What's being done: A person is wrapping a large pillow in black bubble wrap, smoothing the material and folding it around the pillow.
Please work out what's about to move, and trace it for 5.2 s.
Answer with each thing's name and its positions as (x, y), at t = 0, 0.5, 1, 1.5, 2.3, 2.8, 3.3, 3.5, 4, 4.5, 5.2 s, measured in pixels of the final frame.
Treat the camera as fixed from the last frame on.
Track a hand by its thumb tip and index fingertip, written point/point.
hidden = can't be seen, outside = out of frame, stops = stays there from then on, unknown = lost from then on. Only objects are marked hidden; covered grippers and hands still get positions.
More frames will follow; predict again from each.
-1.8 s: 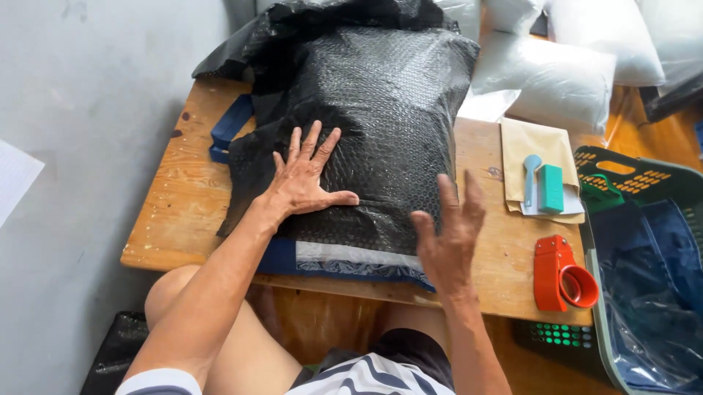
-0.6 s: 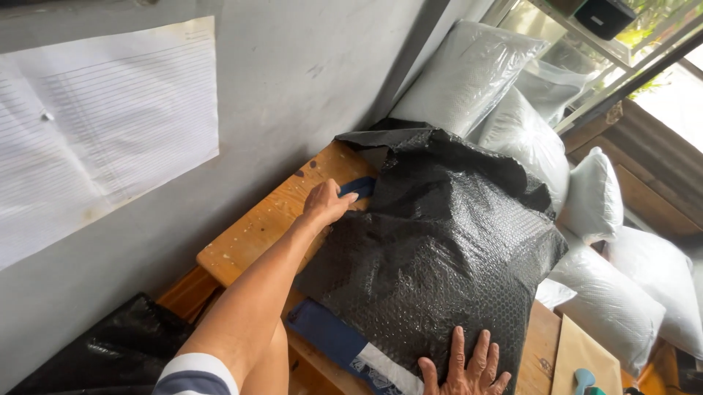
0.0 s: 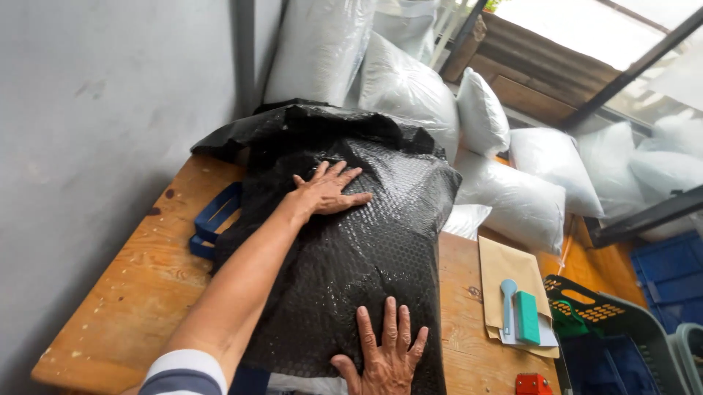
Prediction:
black bubble wrap sheet: (346, 241) (370, 233) (376, 235) (371, 245) (341, 250) (339, 249) (338, 249) (340, 249) (329, 237) (340, 247) (338, 243)
left hand: (373, 195)/(361, 169) (434, 198)/(418, 164) (438, 208)/(418, 154) (410, 265)/(399, 214) (395, 342)/(373, 277) (313, 284)/(299, 245) (197, 307)/(190, 323) (205, 312)/(193, 312) (189, 301)/(177, 301) (191, 308)/(178, 308) (216, 270)/(196, 289)
right hand: (333, 358)/(363, 312) (360, 318)/(370, 307) (339, 354)/(368, 306) (440, 319)/(441, 298) (447, 336)/(431, 331) (435, 344)/(435, 340) (453, 343)/(448, 343) (444, 351)/(443, 345) (441, 342)/(443, 339) (443, 355)/(451, 353) (465, 350)/(462, 335)

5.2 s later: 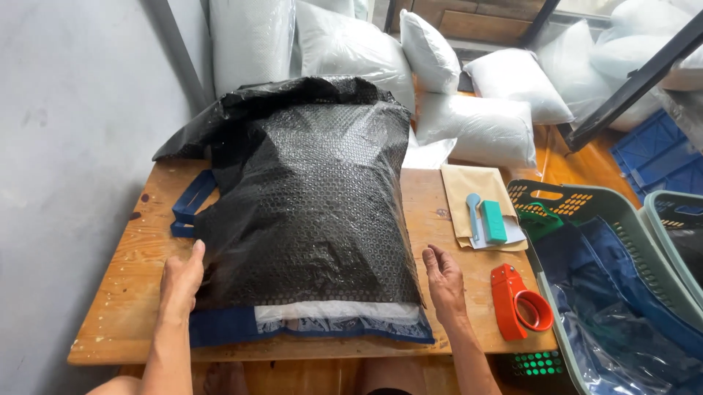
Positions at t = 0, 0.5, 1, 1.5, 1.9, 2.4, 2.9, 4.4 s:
red tape dispenser: (516, 302) (516, 302) (516, 302) (506, 282) (514, 293) (490, 370) outside outside
left hand: (197, 238)/(189, 261) (212, 263)/(186, 269) (206, 273)/(184, 273) (332, 263)/(329, 223) (343, 277)/(337, 229) (290, 318)/(333, 288) (302, 352)/(346, 321) (332, 354)/(328, 330)
right hand: (427, 249)/(428, 241) (389, 132)/(390, 135) (384, 141)/(397, 140) (489, 285)/(521, 288) (493, 300)/(526, 306) (498, 380)/(488, 349) outside/(384, 391) outside

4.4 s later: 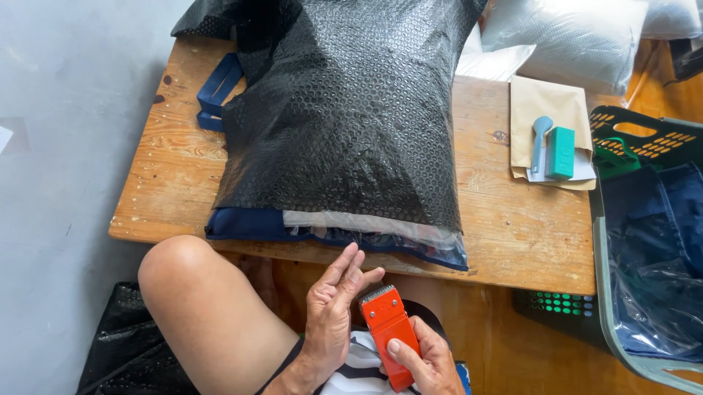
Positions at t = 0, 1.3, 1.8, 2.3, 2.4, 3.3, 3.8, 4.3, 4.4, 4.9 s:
red tape dispenser: (389, 332) (393, 336) (394, 338) (396, 325) (411, 322) (558, 238) stops
piece of clear tape: hidden hidden hidden hidden hidden (390, 270) (397, 284) (387, 290) (385, 288) (376, 246)
left hand: (358, 270)/(355, 244) (304, 269)/(393, 268) (389, 308)/(360, 243) (393, 320)/(400, 270) (413, 331)/(423, 288) (336, 275)/(376, 227) (375, 331)/(385, 249) (384, 358)/(363, 261) (390, 347)/(359, 255) (357, 192)/(361, 186)
right hand: (389, 341)/(383, 333) (392, 341)/(386, 343) (389, 338)/(384, 343) (402, 326)/(384, 328) (412, 325)/(397, 320) (520, 245)/(541, 235) (407, 278)/(405, 273) (396, 295)/(401, 293) (401, 292)/(405, 293) (387, 249)/(409, 223)

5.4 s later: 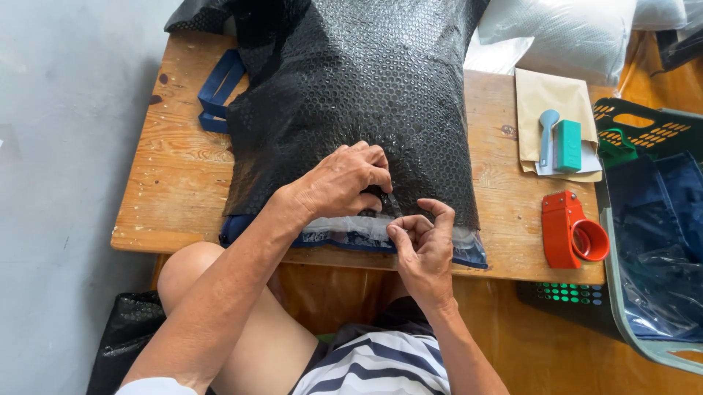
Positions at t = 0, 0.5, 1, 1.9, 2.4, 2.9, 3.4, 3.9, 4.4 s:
black bubble wrap sheet: (351, 99) (352, 106) (350, 110) stops
piece of clear tape: (382, 227) (378, 215) (377, 211) hidden hidden hidden hidden hidden hidden
right hand: (393, 227)/(418, 200) (387, 218)/(412, 197) (388, 215)/(411, 193) (399, 234)/(411, 225) (378, 238)/(383, 242) (367, 205)/(409, 182) (379, 207)/(424, 182) (376, 219)/(423, 183) (363, 224)/(419, 183)

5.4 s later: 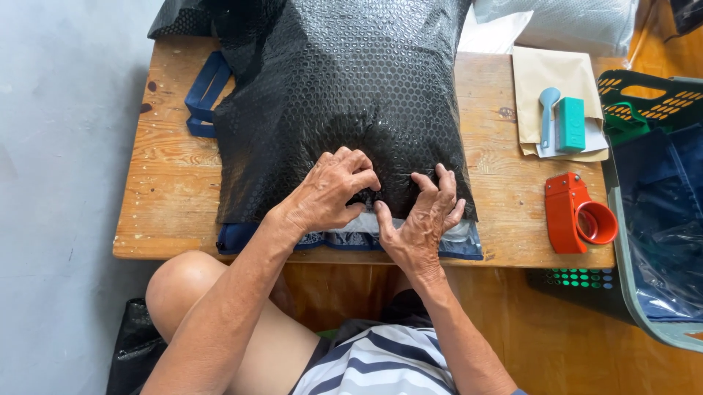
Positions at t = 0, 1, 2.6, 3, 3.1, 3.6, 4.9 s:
black bubble wrap sheet: (341, 104) (335, 84) outside (311, 40) (321, 74) (342, 141) (342, 142)
left hand: (360, 207)/(372, 189) (356, 228)/(370, 194) unknown
right hand: (374, 207)/(411, 177) (376, 223)/(414, 180) outside (533, 152)/(573, 117) unknown

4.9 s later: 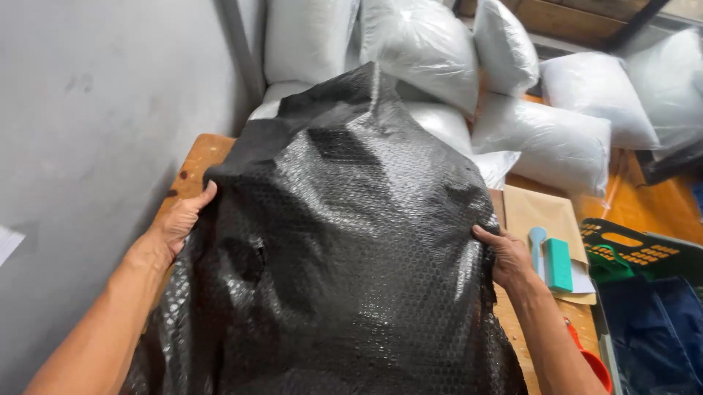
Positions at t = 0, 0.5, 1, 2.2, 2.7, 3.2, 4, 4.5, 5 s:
black bubble wrap sheet: (346, 252) (341, 261) (298, 289) (300, 278) (318, 267) (318, 277) (317, 263) (320, 255) (343, 231)
left hand: (217, 184)/(231, 194) (181, 362)/(197, 351) outside (184, 277)/(180, 254) (316, 309)/(316, 256) (189, 190)/(215, 203) (235, 213)/(234, 207) (231, 191)/(234, 192) (252, 190)/(248, 185)
right hand: (472, 228)/(478, 222) (444, 226)/(462, 204) (345, 281)/(342, 238) (339, 291)/(338, 239) (334, 264)/(347, 217) (339, 250)/(357, 206) (336, 250)/(355, 206) (332, 255)/(366, 197) (389, 191)/(404, 177)

